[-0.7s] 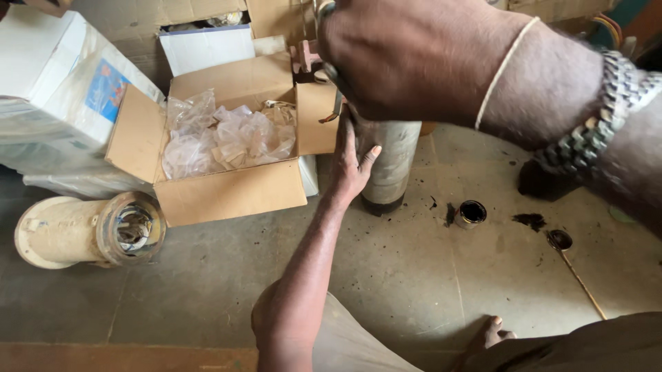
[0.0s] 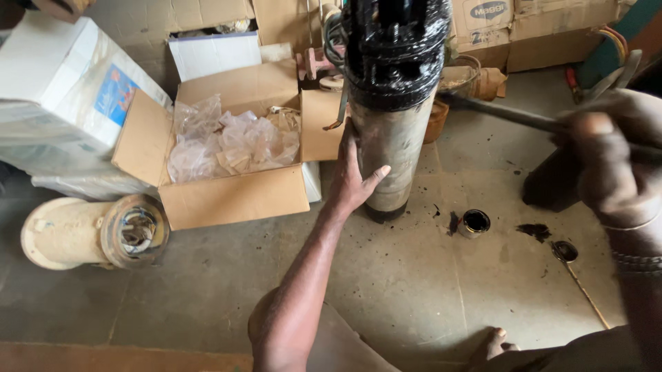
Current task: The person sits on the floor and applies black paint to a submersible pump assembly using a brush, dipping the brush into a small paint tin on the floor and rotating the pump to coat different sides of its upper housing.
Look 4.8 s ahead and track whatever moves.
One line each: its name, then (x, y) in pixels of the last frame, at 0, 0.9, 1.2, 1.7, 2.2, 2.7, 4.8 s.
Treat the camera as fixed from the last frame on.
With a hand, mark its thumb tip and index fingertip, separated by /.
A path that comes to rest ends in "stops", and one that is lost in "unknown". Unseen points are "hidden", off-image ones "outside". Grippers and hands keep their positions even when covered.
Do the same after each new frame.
steel submersible pump with black top: (391, 109) (363, 116) (364, 115) (375, 108) (388, 120) stops
thin paint brush: (543, 122) hidden hidden (449, 104) (507, 223) (509, 225) hidden
left hand: (391, 166)/(350, 123) (407, 152)/(326, 122) (391, 159)/(331, 112) (390, 158)/(340, 100) (404, 158)/(340, 111) (406, 155)/(342, 107) (411, 153)/(346, 107)
right hand: (584, 117)/(563, 122) (411, 79)/(385, 82) (420, 92)/(404, 103) (452, 117)/(447, 105) (513, 215)/(516, 213) (505, 222)/(504, 216) unknown

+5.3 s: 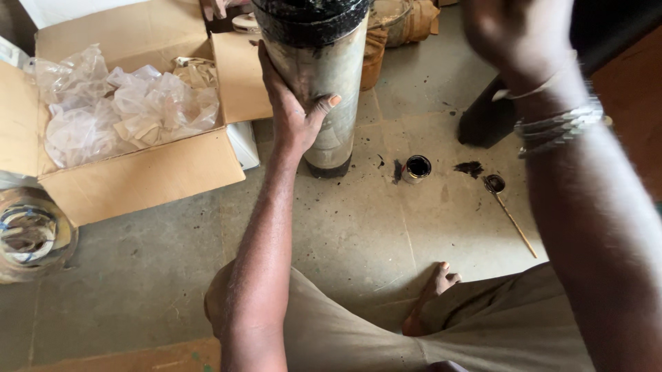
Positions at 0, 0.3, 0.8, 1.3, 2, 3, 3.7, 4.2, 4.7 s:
steel submersible pump with black top: (316, 62) (314, 61) (316, 62) (316, 62) (301, 58) (308, 55) (307, 50) (309, 37) (305, 42)
thin paint brush: hidden hidden hidden hidden (494, 2) (373, 128) (463, 36) (407, 17) (370, 4)
left hand: (341, 100)/(261, 49) (341, 99)/(260, 49) (341, 101)/(261, 50) (339, 101)/(259, 50) (326, 107)/(249, 59) (332, 105)/(255, 56) (330, 104)/(256, 63) (352, 82)/(255, 56) (333, 100)/(254, 35)

